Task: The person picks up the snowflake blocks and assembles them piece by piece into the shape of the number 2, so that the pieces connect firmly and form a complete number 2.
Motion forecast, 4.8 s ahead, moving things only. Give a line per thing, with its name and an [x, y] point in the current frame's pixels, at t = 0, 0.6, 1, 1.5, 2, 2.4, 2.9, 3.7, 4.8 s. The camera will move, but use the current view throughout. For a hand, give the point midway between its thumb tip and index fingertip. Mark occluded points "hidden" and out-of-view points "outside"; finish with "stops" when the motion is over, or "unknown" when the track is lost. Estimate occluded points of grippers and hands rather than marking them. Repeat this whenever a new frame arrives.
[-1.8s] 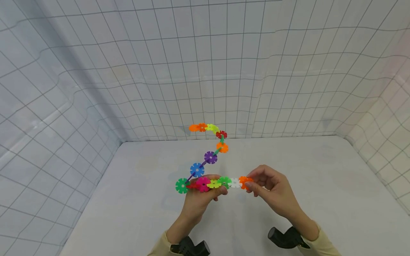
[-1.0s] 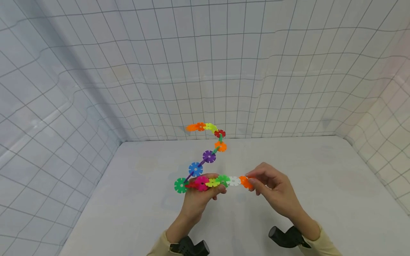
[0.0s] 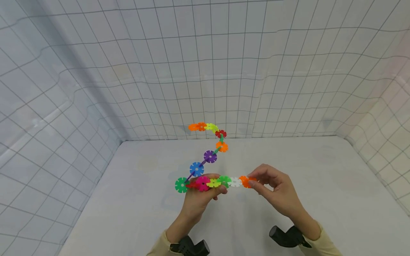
orange snowflake block: [244, 181] [244, 183] [244, 184] [242, 182] [238, 191] stops

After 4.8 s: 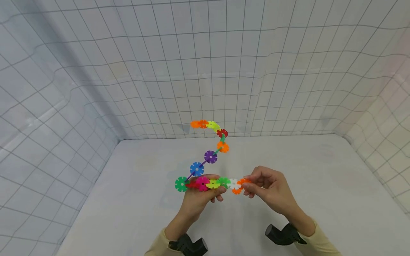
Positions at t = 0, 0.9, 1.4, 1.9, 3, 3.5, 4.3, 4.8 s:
multicolored snowflake block chain shaped like a 2: [211, 157] [211, 154] [210, 158] [210, 167] [213, 174] stops
orange snowflake block: [243, 182] [241, 177] [234, 178] [231, 183] [233, 196] stops
orange snowflake block: [236, 191] [236, 191] [236, 191] [236, 191] [236, 191] [236, 191] [245, 192] [240, 194]
left hand: [218, 183] [219, 176] [219, 176] [217, 182] [220, 195] [219, 195] [219, 192] [219, 191]
right hand: [239, 185] [237, 180] [228, 180] [226, 183] [226, 192] [232, 188] [240, 191] [236, 195]

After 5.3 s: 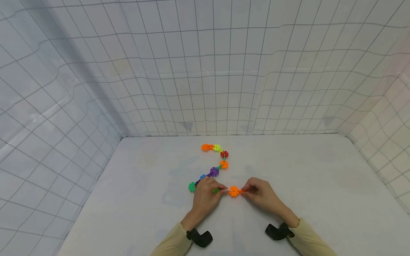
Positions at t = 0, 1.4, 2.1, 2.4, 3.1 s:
left hand: [221, 189] [224, 190] [196, 181] [192, 189] [195, 192]

